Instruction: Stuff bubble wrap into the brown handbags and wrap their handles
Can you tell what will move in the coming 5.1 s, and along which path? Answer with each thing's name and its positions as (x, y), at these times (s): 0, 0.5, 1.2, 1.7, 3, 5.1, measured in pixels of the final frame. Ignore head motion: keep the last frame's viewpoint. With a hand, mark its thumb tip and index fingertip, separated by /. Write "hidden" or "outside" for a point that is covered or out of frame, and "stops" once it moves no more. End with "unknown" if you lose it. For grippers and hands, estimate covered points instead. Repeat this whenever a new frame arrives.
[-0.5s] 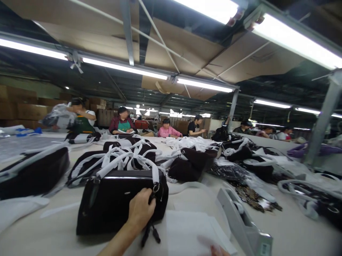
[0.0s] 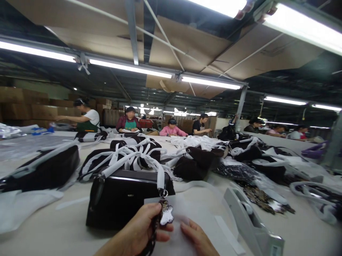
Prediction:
white wrapping sheet: (172, 226) (165, 225) (162, 222) (157, 224) (163, 218) (162, 213)
leopard-print bag charm with cord: (165, 215) (162, 218) (162, 216) (163, 217) (165, 217) (162, 208)
left hand: (161, 200)/(166, 208) (161, 223)/(164, 219) (154, 230)/(144, 245) (150, 201)/(159, 218) (155, 211)/(158, 196) (161, 197)/(158, 193)

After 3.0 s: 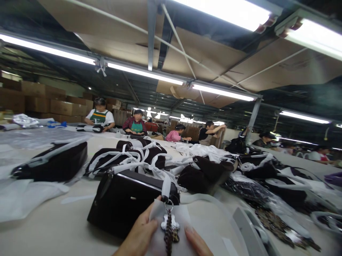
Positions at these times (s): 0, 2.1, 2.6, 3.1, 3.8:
white wrapping sheet: (170, 230) (169, 223) (170, 218) (168, 223) (159, 219)
leopard-print bag charm with cord: (170, 228) (166, 218) (166, 208) (165, 215) (165, 216)
left hand: (162, 220)/(165, 204) (167, 206)/(165, 201) (167, 196)/(166, 196) (169, 201)/(167, 199) (163, 198)/(163, 202)

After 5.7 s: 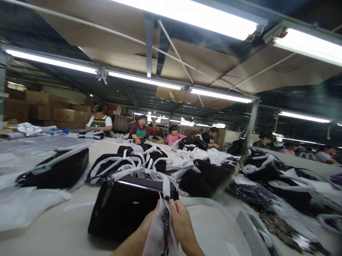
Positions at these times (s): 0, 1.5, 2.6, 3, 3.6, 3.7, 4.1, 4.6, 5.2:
white wrapping sheet: (161, 230) (165, 229) (167, 225) (165, 224) (165, 224) (164, 225) (163, 225) (159, 219) (161, 223)
leopard-print bag charm with cord: (166, 226) (163, 235) hidden hidden hidden hidden hidden hidden hidden
left hand: (170, 203)/(171, 212) (169, 202)/(174, 213) (170, 199)/(169, 210) (169, 197)/(170, 205) (166, 202)/(171, 208) (166, 201)/(170, 211) (163, 201)/(170, 206) (161, 205)/(166, 205) (162, 206)/(166, 206)
right hand: (171, 200)/(172, 212) (171, 205)/(170, 203) (173, 202)/(173, 213) (173, 200)/(173, 207) (168, 198)/(173, 205) (167, 197)/(172, 204) (166, 198)/(173, 199) (162, 201)/(170, 198) (267, 227)/(270, 227)

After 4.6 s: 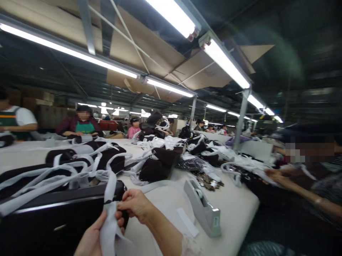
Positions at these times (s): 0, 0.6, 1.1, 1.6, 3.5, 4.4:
white wrapping sheet: (111, 231) (113, 234) (113, 234) (117, 239) (109, 242) (107, 255)
left hand: (114, 213)/(120, 210) (115, 213)/(119, 211) (116, 214)/(120, 211) (114, 208)/(118, 211) (108, 208)/(111, 215) (104, 239)/(117, 236)
right hand: (114, 209)/(125, 200) (201, 189)/(202, 188) (208, 197)/(211, 200) (181, 238)/(187, 244) (106, 207)/(109, 221) (104, 251)/(107, 253)

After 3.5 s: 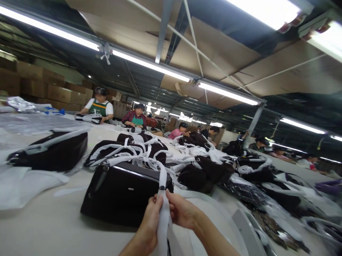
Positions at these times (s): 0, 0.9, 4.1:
white wrapping sheet: (164, 222) (164, 232) (160, 224)
left hand: (164, 193)/(163, 200) (164, 217)/(170, 221) (170, 236)/(165, 234)
right hand: (164, 191)/(163, 204) (162, 227)/(163, 230) outside

